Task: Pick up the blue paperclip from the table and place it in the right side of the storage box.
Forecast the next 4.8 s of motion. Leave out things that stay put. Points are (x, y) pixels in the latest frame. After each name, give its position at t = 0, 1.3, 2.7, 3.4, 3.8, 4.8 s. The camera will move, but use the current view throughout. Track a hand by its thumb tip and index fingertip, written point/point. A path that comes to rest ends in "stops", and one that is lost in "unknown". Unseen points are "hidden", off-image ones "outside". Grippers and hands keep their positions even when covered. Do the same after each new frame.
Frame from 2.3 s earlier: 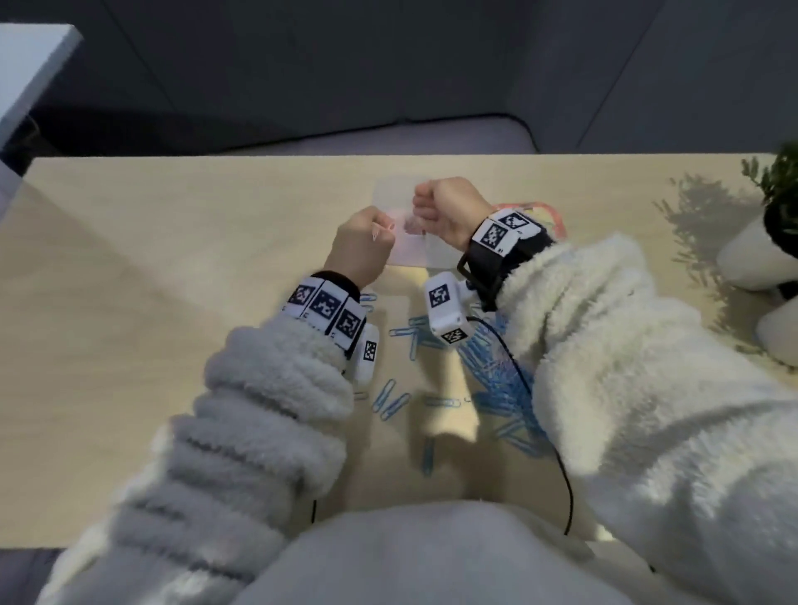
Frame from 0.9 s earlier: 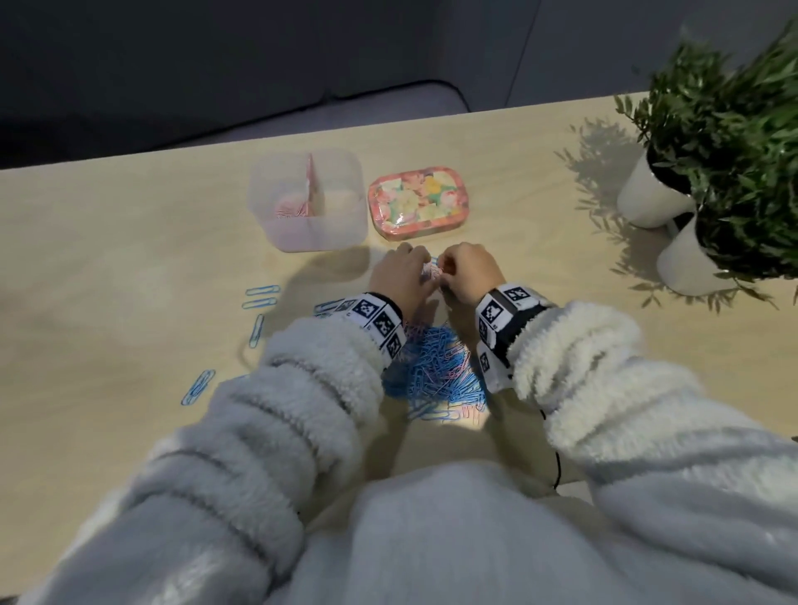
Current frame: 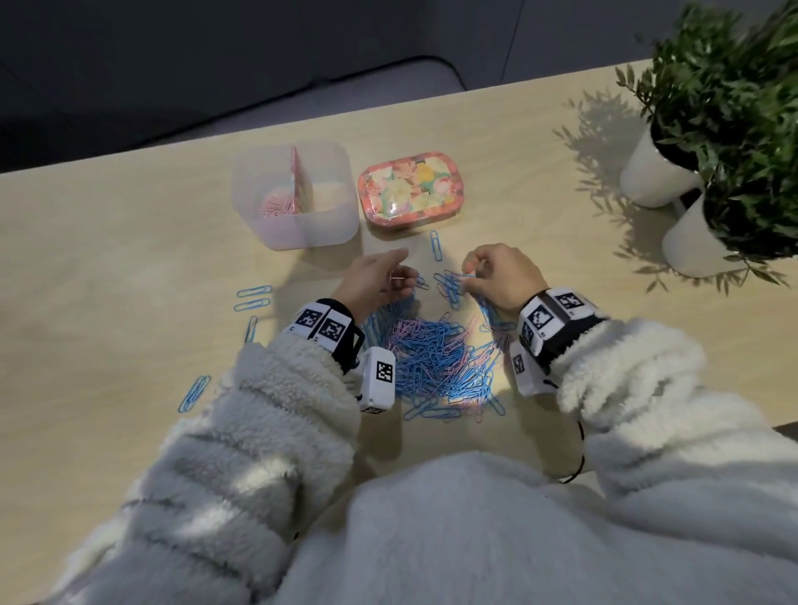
pink paperclip: (400, 277) hidden (288, 202) hidden hidden hidden
left hand: (407, 251)/(407, 268) (437, 274)/(440, 281) (270, 184)/(266, 183) (259, 291)/(277, 274) (384, 303)/(386, 300) (360, 289)/(353, 286)
right hand: (464, 278)/(472, 277) (477, 300)/(475, 297) (417, 229)/(427, 239) (291, 163)/(262, 156) (430, 273)/(435, 278) (426, 264)/(433, 265)

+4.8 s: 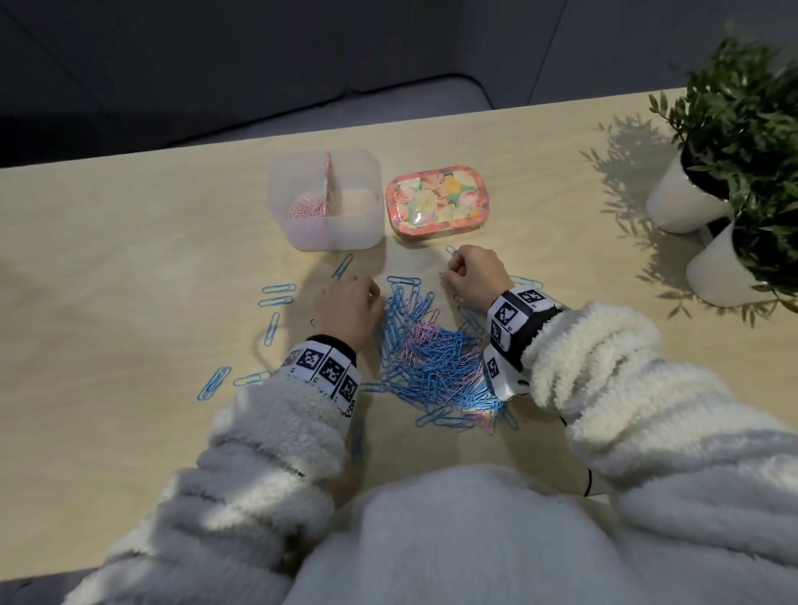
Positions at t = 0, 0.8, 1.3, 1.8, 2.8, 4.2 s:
left hand: (381, 293)/(374, 290) (412, 296)/(402, 302) (411, 298)/(400, 300) (391, 296)/(389, 303) (412, 304)/(412, 295) (308, 202)/(312, 198)
right hand: (447, 274)/(454, 275) (454, 282)/(454, 288) (454, 278)/(444, 288) (438, 314)/(439, 311) (448, 318)/(443, 314) (443, 218)/(426, 224)

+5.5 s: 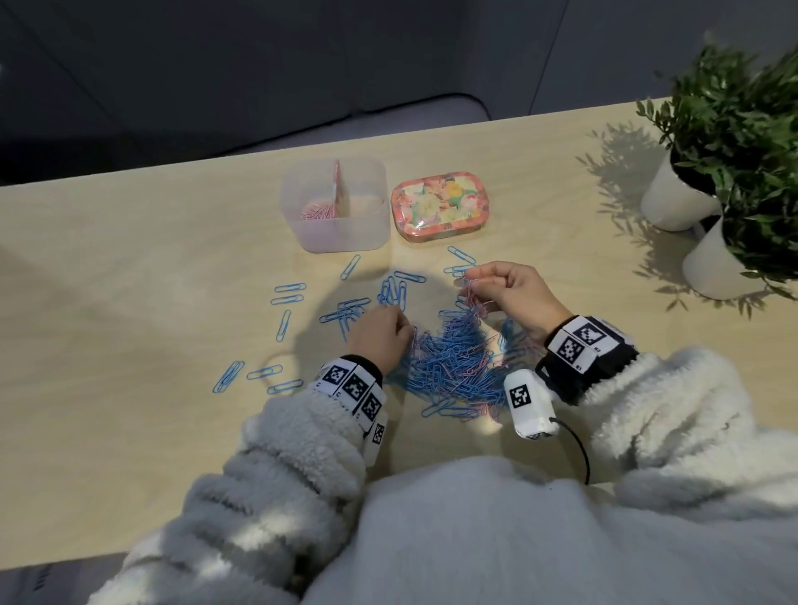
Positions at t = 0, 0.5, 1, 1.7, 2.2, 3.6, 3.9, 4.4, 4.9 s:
bunch of pink paperclips: (471, 294) (493, 287) (478, 261) (448, 292) (468, 286) hidden hidden (459, 295) (467, 284)
tangled blue paperclips: hidden (470, 302) (462, 270) (441, 297) (444, 297) (440, 316) (438, 310) (429, 304) (440, 292)
left hand: (409, 322)/(403, 330) (414, 317)/(409, 323) (413, 276)/(432, 277) (440, 287)/(445, 305) (426, 289)/(433, 302) (437, 301)/(438, 308) (427, 293)/(437, 302) (409, 286)/(413, 298) (436, 299)/(442, 305)
right hand: (471, 286)/(465, 279) (505, 267)/(513, 269) (491, 243)/(497, 246) (443, 302)/(426, 278) (465, 293)/(457, 290) (446, 318)/(443, 322) (445, 307)/(441, 312) (463, 289)/(456, 296) (472, 278)/(461, 282)

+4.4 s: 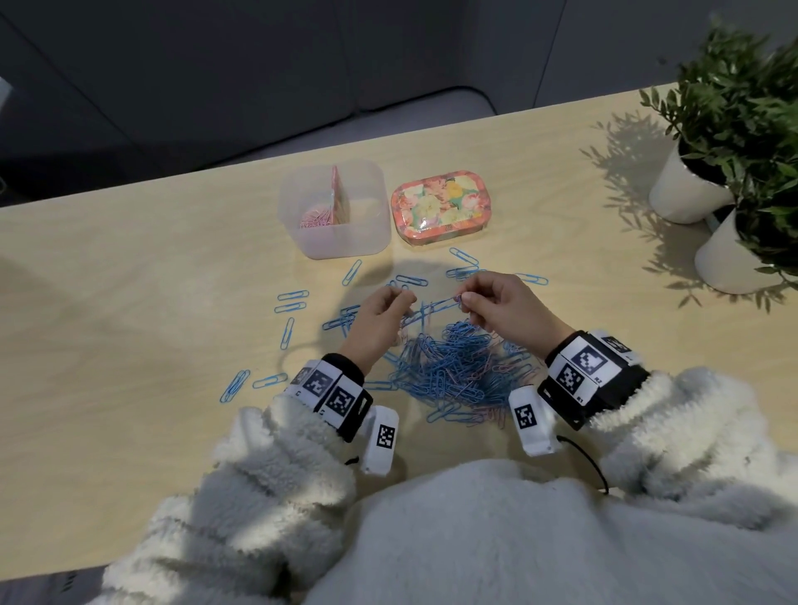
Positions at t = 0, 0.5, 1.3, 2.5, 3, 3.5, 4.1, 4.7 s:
bunch of pink paperclips: (460, 299) (468, 287) hidden hidden (484, 298) (485, 293) (488, 287) (492, 280)
tangled blue paperclips: (430, 309) (441, 296) (445, 294) (426, 286) (450, 305) (442, 302) (446, 293) (440, 293)
left hand: (409, 292)/(414, 303) (437, 304)/(443, 309) (438, 284)/(441, 283) (414, 277)/(411, 275) (439, 298)/(449, 303) (430, 301)/(441, 298) (422, 284)/(434, 287) (440, 283)/(439, 282)
right hand: (464, 293)/(456, 300) (473, 281)/(462, 286) (437, 306)/(429, 294) (452, 298)/(444, 308) (465, 296)/(469, 308) (467, 290)/(473, 304) (470, 287)/(460, 298) (468, 278)/(459, 279)

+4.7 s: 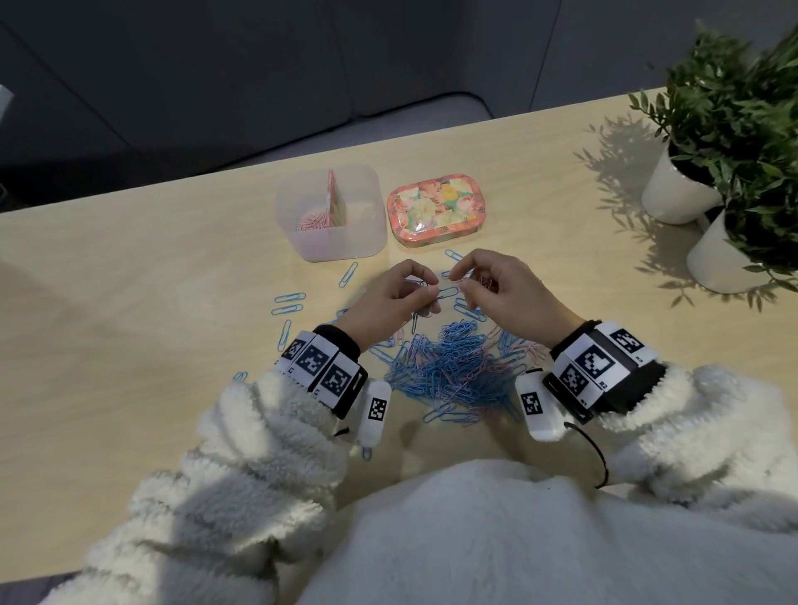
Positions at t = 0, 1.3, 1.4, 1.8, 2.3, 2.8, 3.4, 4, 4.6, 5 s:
bunch of pink paperclips: (485, 281) hidden hidden hidden hidden (460, 292) (478, 279) (476, 245) hidden hidden
tangled blue paperclips: (434, 293) (448, 298) (446, 293) (441, 284) (436, 282) (435, 272) (439, 255) hidden hidden hidden
left hand: (434, 283)/(433, 283) (430, 283)/(445, 281) (429, 280)/(440, 276) (429, 278)/(436, 269) (427, 279)/(424, 270) (426, 260)/(428, 257) (452, 260)/(426, 242) (406, 301)/(413, 282) (377, 313)/(381, 311) (344, 314)/(347, 315)
right hand: (462, 279)/(453, 279) (457, 297)/(452, 305) (453, 292)/(451, 299) (449, 294)/(449, 299) (446, 292)/(447, 296) (460, 281)/(459, 279) (462, 280)/(463, 278) (476, 261)/(457, 240) (323, 193)/(308, 185) (415, 344)/(412, 332)

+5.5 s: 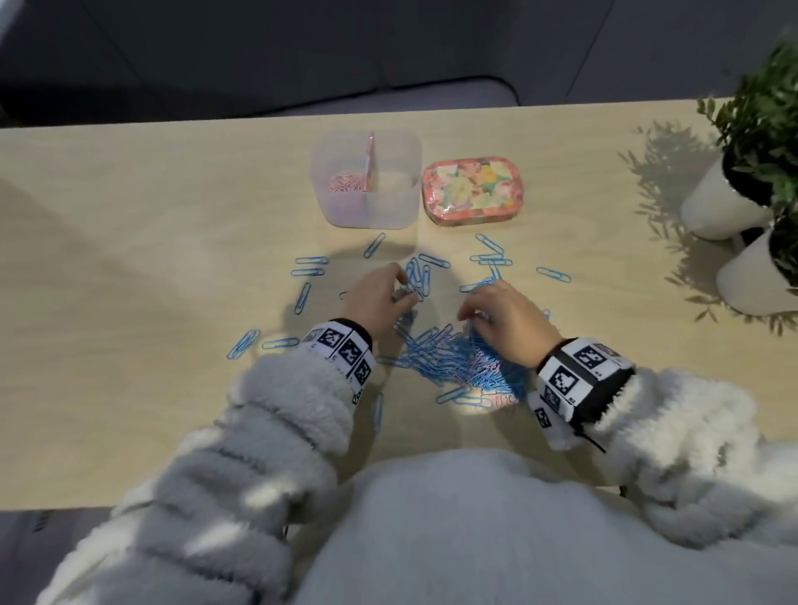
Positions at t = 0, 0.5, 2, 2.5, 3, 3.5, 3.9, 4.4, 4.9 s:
left hand: (415, 291)/(402, 283) (377, 282)/(378, 295) (448, 303)/(442, 308) (454, 292)/(450, 287) (466, 288)/(463, 294) (463, 292)/(472, 296) (506, 294)/(500, 292) (488, 296)/(482, 298) (478, 287)/(470, 295)
right hand: (476, 318)/(459, 320) (470, 307)/(465, 306) (529, 293)/(525, 295) (525, 294)/(521, 299) (521, 294)/(522, 297) (574, 289)/(561, 290) (530, 310)/(536, 317) (562, 299)/(564, 306) (549, 305)/(550, 299)

